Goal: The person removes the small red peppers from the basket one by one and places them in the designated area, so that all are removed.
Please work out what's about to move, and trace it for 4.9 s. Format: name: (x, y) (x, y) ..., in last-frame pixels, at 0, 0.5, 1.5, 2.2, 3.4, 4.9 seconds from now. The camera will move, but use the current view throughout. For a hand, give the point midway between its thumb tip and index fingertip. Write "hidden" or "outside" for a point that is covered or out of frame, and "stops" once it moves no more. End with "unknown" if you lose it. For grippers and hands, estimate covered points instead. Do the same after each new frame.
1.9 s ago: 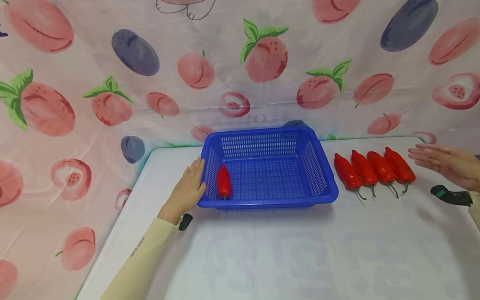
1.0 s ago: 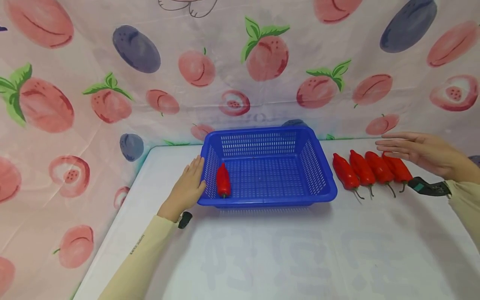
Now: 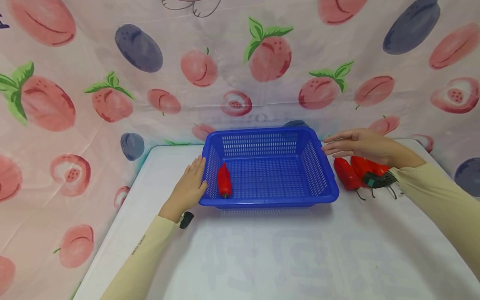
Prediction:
right hand: (328, 144) (306, 143) (264, 148) (245, 160) (232, 166) (228, 167)

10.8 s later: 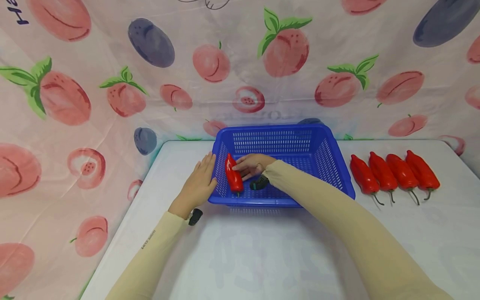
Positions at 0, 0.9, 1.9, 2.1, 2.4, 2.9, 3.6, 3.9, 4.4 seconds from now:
small red pepper: (234, 174) (234, 174) (234, 170) (235, 168) (235, 165) (236, 161) (236, 152) (237, 148) (238, 144)
right hand: (233, 168) (233, 168) (234, 163) (235, 162) (237, 158) (237, 155) (239, 145) (240, 141) (241, 138)

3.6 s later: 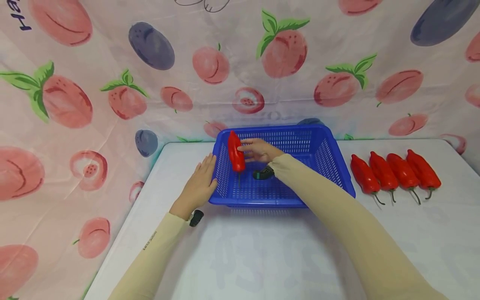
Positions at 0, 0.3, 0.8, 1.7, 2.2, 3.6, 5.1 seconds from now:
small red pepper: (236, 152) (237, 149) (238, 145) (245, 139) (255, 133) (284, 130) (344, 121)
right hand: (239, 146) (240, 142) (241, 138) (249, 132) (259, 125) (288, 122) (350, 111)

